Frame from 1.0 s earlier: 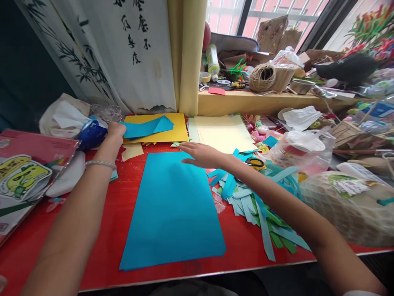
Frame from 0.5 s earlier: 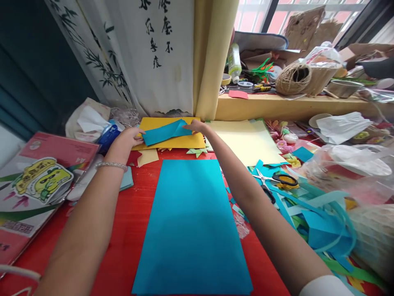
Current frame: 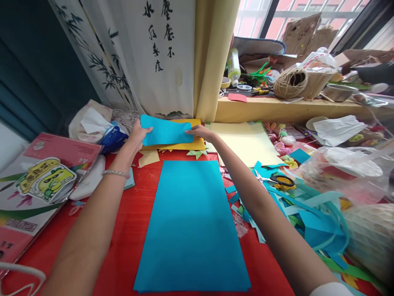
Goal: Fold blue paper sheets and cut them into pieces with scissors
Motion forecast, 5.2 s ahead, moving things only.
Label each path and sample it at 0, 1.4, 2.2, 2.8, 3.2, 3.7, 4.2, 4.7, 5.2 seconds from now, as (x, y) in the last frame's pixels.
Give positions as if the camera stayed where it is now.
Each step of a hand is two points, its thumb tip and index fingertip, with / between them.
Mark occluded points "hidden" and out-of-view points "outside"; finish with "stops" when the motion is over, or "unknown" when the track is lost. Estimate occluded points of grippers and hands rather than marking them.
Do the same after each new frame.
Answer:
bunch of narrow blue paper pieces: (167, 132) (195, 183) (196, 191) (196, 183) (195, 183) (194, 186) (194, 187) (198, 188) (192, 180)
left hand: (157, 125)/(149, 118) (173, 179)/(181, 170) (170, 181)/(175, 174) (176, 180)/(166, 158) (171, 183)/(171, 167) (171, 184)/(171, 172) (173, 182)/(170, 166) (170, 185)/(179, 174) (166, 173)/(166, 165)
right hand: (184, 132)/(188, 133) (228, 178)/(217, 169) (231, 182)/(226, 168) (232, 183)/(224, 176) (227, 187)/(220, 176) (227, 188)/(218, 175) (231, 185)/(219, 175) (230, 186)/(218, 175) (235, 183)/(227, 164)

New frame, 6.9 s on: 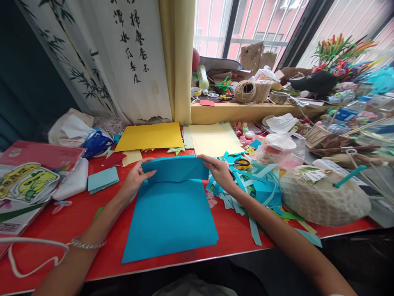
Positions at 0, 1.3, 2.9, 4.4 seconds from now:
bunch of narrow blue paper pieces: (175, 169) (179, 169) hidden (146, 140)
right hand: (205, 162)/(197, 155) (203, 167)/(208, 167) (199, 166)/(193, 163) (212, 255)/(200, 241)

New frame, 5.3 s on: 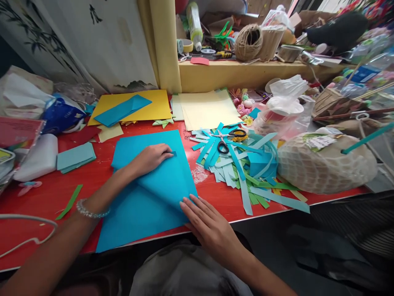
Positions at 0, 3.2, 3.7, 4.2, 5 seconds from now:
large blue paper sheet: (157, 183) (163, 159) (164, 160) (163, 161) (151, 168)
left hand: (174, 154)/(172, 155) (176, 150)/(180, 148) (176, 150)/(180, 148) (176, 150)/(176, 144) (168, 146)/(164, 149)

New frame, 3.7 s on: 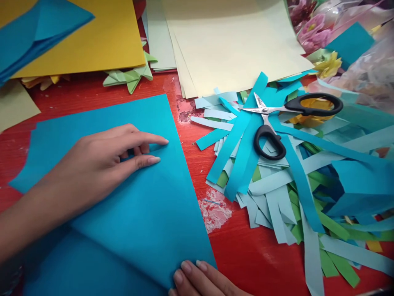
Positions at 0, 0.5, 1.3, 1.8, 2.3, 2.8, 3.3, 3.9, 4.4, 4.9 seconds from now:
large blue paper sheet: (123, 201) (115, 210) (82, 244) (111, 250) (113, 246) (115, 236) (115, 235) (118, 231) (123, 239) (87, 220)
left hand: (158, 156)/(168, 145) (158, 158)/(160, 134) (132, 156)/(131, 155) (163, 168)/(161, 164) (157, 173)/(154, 168) (157, 169)/(156, 166) (160, 170)/(154, 165) (162, 169)/(153, 166) (163, 168)/(163, 152) (174, 226)/(182, 206)

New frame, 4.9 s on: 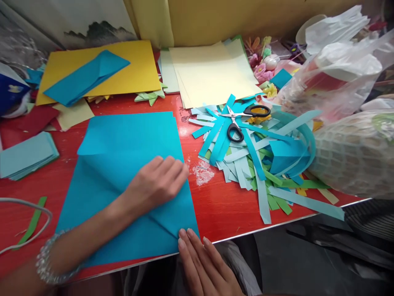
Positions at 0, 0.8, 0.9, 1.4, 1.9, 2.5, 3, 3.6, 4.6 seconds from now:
large blue paper sheet: (134, 167) (140, 177) (140, 176) (139, 178) (141, 179) (140, 179) (140, 179) (141, 186) (133, 182)
black-handled scissors: (239, 118) (239, 118) (239, 118) (239, 118) (239, 118) (239, 118) (239, 118) (235, 116) (311, 29)
left hand: (180, 173)/(184, 169) (131, 216)/(138, 190) (122, 203)/(126, 175) (111, 189)/(109, 166) (106, 193)/(98, 170) (103, 186)/(99, 163) (104, 183)/(89, 162) (121, 195)/(119, 169) (119, 142)/(131, 132)

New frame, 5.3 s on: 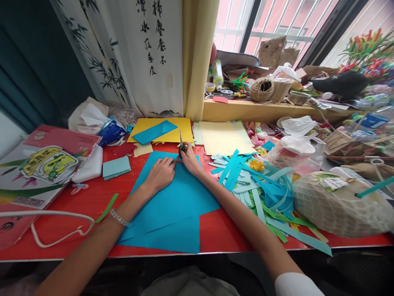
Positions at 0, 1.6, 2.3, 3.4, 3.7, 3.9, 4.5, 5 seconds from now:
large blue paper sheet: (169, 193) (168, 195) hidden (172, 148) (175, 152) (176, 155) (175, 152) (176, 151)
black-handled scissors: (182, 146) (182, 147) (215, 164) (211, 182) stops
left hand: (174, 168)/(177, 162) (164, 188)/(155, 186) unknown
right hand: (180, 151)/(179, 144) (182, 151)/(182, 144) (211, 165)/(208, 163) (210, 187)/(201, 187) stops

